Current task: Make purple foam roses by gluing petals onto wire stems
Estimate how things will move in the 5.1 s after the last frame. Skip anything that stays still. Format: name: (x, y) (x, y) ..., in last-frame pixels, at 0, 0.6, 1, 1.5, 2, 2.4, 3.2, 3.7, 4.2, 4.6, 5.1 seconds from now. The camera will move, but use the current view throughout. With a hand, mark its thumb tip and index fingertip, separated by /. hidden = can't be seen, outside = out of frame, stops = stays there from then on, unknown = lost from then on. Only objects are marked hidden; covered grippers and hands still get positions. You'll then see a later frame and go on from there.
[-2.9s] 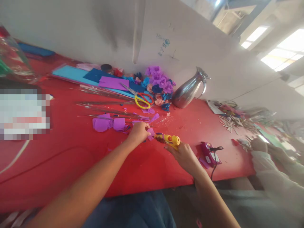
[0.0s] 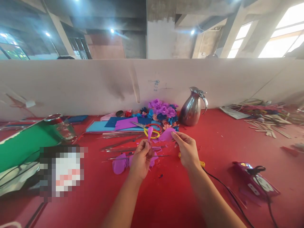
purple foam rose bud: (150, 132) (150, 136) (156, 137) (159, 139) (161, 140) (158, 140) (157, 138) (156, 139) stops
purple foam petal: (167, 135) (164, 137) (163, 139) (163, 140) (163, 141) hidden hidden hidden hidden hidden hidden
left hand: (151, 142)/(149, 145) (154, 145)/(153, 148) (159, 147)/(155, 148) (160, 148)/(156, 148) (161, 148)/(157, 148) (158, 147)/(155, 145) (158, 146)/(156, 145) (157, 147)/(155, 144) (156, 146)/(155, 143) (155, 145)/(154, 145) (155, 146)/(153, 146)
right hand: (172, 133)/(169, 134) (170, 135)/(166, 134) (168, 137)/(163, 135) (166, 138)/(162, 136) (166, 138)/(162, 137) (161, 143)/(159, 142) (156, 147)/(156, 145) stops

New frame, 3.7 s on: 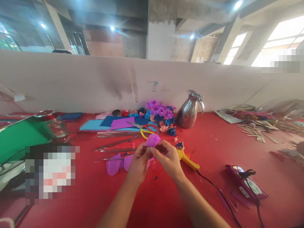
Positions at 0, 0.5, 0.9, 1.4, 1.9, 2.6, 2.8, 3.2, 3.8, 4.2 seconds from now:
purple foam rose bud: (153, 140) (152, 139) (150, 140) (152, 140) (152, 140) (149, 139) (149, 138) (153, 141) (157, 147) (156, 147)
left hand: (153, 148)/(151, 145) (152, 147)/(152, 145) (151, 147)/(150, 147) (152, 148)/(150, 147) (152, 147)/(152, 146) (151, 146)/(152, 147) (150, 145)/(150, 150) (154, 149)/(152, 153) (154, 152)/(154, 149) (154, 152)/(153, 150)
right hand: (152, 149)/(151, 146) (153, 148)/(152, 146) (151, 149)/(151, 148) (153, 149)/(151, 147) (154, 149)/(151, 147) (152, 152)/(148, 146) (151, 151)/(149, 145) (152, 150)/(151, 149) (151, 153)/(153, 153) (151, 154)/(151, 152)

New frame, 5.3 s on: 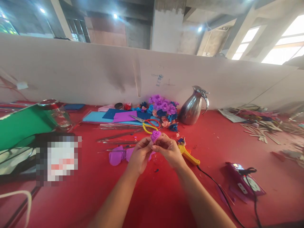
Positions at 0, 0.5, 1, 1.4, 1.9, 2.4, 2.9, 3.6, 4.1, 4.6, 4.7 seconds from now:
purple foam rose bud: (155, 136) (156, 145) (159, 142) (158, 137) (156, 133) (157, 139) (152, 132) (109, 127) (107, 128) (142, 151) (143, 157)
purple foam petal: hidden hidden hidden hidden hidden hidden hidden hidden (124, 155) (148, 162) (149, 164)
left hand: (155, 142)/(154, 142) (157, 146)/(155, 144) (157, 146)/(156, 144) (156, 143)/(155, 142) (155, 140)/(154, 141) (156, 142)/(156, 139) (147, 137)/(147, 138) (111, 135)/(109, 137) (110, 136)/(108, 138) (151, 157)/(150, 151) (154, 159)/(153, 154)
right hand: (152, 147)/(152, 143) (154, 149)/(153, 145) (154, 147)/(155, 146) (154, 145)/(154, 137) (157, 141)/(156, 136) (154, 143)/(153, 142) (156, 143)/(156, 140) (126, 169)/(121, 162) (125, 153)/(124, 155) (152, 159)/(152, 157) (154, 161)/(153, 159)

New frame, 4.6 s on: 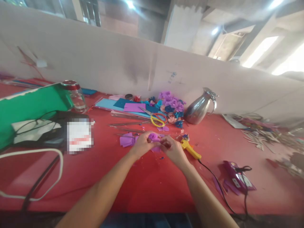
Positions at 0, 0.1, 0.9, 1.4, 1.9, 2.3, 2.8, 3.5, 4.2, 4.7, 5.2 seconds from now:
yellow hot glue gun: (189, 148) (189, 148) (192, 143) (186, 160) (184, 161) (184, 160) (185, 159) (188, 159) (187, 159) (186, 159) (182, 160)
purple foam rose bud: (153, 137) (153, 142) (159, 138) (163, 140) (165, 142) (166, 143) (166, 143) (166, 143) (166, 143) (166, 143) hidden
purple foam petal: (156, 148) (158, 149) (165, 152) (165, 153) (164, 152) (165, 152) (165, 152) (165, 152) (165, 152) (165, 152) hidden
left hand: (161, 143)/(159, 139) (163, 145)/(162, 142) (165, 146)/(165, 147) (164, 146)/(164, 148) (164, 151)/(162, 150) stops
right hand: (160, 145)/(160, 144) (162, 147)/(161, 146) (193, 149)/(192, 145) (181, 165)/(186, 175) (179, 167)/(187, 179) (179, 166)/(189, 179) (180, 164)/(190, 177) (183, 163)/(190, 174) (183, 163)/(188, 171) (180, 164)/(183, 170) (179, 165)/(181, 168)

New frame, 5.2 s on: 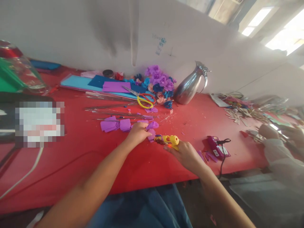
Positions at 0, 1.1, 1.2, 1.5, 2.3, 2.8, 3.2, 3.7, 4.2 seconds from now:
yellow hot glue gun: (169, 141) (182, 122) stops
purple foam rose bud: hidden (152, 126) (152, 126) (148, 125) (147, 114) (146, 106) (148, 112) stops
purple foam petal: hidden (151, 135) (150, 134) (150, 132) (161, 111) (161, 110) (159, 111) (157, 112) (156, 111)
right hand: (165, 145)/(168, 148) (153, 128)/(149, 126) (150, 128)/(146, 128) (151, 127)/(150, 132) (166, 108)/(163, 111) (165, 108)/(164, 112) (163, 108)/(157, 110) (160, 111)/(153, 112) (159, 111)/(153, 113)

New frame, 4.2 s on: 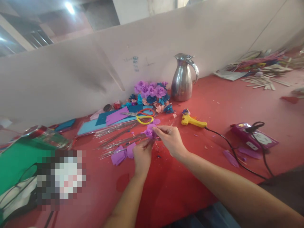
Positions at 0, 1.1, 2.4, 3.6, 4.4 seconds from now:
left hand: (154, 140)/(157, 139) (150, 139)/(154, 145) (150, 140)/(153, 137) (149, 141)/(153, 141) (149, 140)/(153, 141)
right hand: (154, 128)/(150, 131) (154, 136)/(149, 131) (154, 139)/(150, 140) (151, 139)/(147, 141) (149, 138)/(148, 141)

